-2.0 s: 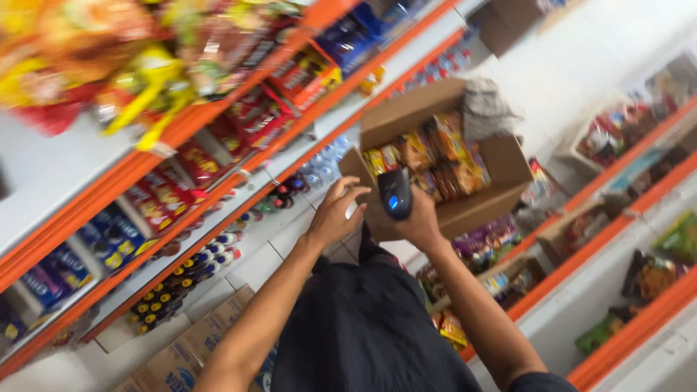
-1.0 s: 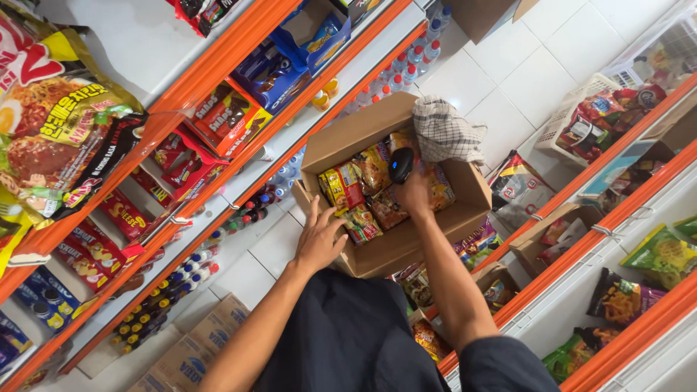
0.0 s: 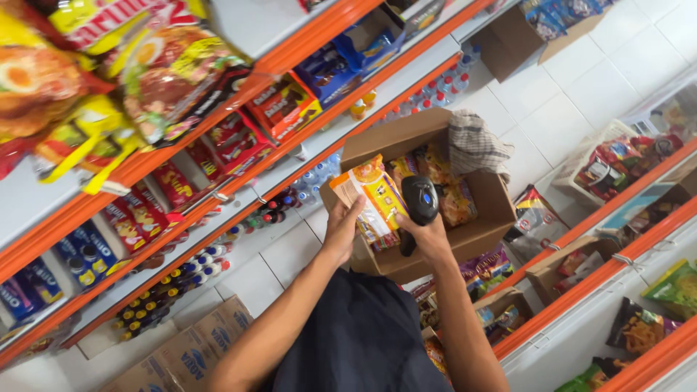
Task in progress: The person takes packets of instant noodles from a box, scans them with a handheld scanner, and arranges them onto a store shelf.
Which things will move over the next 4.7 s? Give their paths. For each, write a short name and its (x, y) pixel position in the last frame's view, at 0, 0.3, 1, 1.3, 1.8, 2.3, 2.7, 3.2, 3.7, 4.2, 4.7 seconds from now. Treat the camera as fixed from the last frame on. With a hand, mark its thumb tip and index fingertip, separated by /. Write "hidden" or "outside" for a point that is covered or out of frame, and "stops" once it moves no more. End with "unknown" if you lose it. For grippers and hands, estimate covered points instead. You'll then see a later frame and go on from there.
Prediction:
black handheld barcode scanner: (419, 201) (412, 209) (309, 250) (293, 262) (269, 265) (244, 321) (225, 302) (119, 301) outside outside outside
orange-yellow Mie Sedaap noodle packet: (370, 199) (345, 215) (205, 258) (169, 277) (135, 285) (120, 302) (88, 376) outside outside outside outside
left hand: (361, 199)/(364, 191) (340, 222)/(340, 206) (203, 272)/(218, 245) (195, 296)/(197, 263) (163, 295)/(170, 265) (157, 310)/(149, 281) (127, 363)/(97, 355) outside outside outside outside
right hand: (398, 219)/(405, 202) (383, 220)/(397, 202) (283, 275)/(295, 251) (260, 280)/(276, 257) (248, 291)/(249, 268) (233, 354)/(242, 345) (219, 340)/(206, 305) (123, 350)/(97, 298) outside outside outside

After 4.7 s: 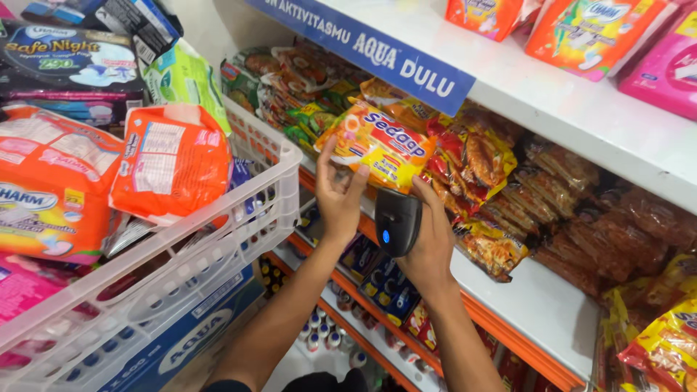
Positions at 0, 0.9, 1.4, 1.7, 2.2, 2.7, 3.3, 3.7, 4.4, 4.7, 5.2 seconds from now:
black handheld barcode scanner: (397, 221) (435, 185) (438, 184) (434, 183) (437, 193) (457, 249) outside outside outside outside outside
orange-yellow Mie Sedaap noodle packet: (378, 145) (390, 109) (398, 100) (401, 98) (401, 98) (401, 98) hidden hidden hidden hidden hidden
left hand: (365, 169)/(335, 138) (406, 128)/(378, 86) (403, 130)/(392, 105) (402, 140)/(390, 104) (406, 148)/(410, 109) (433, 228)/(437, 219) outside outside outside outside outside
right hand: (390, 221)/(410, 194) (434, 194)/(457, 165) (431, 191)/(457, 166) (431, 190)/(455, 167) (438, 206)/(460, 174) (456, 247)/(484, 228) outside outside outside outside outside

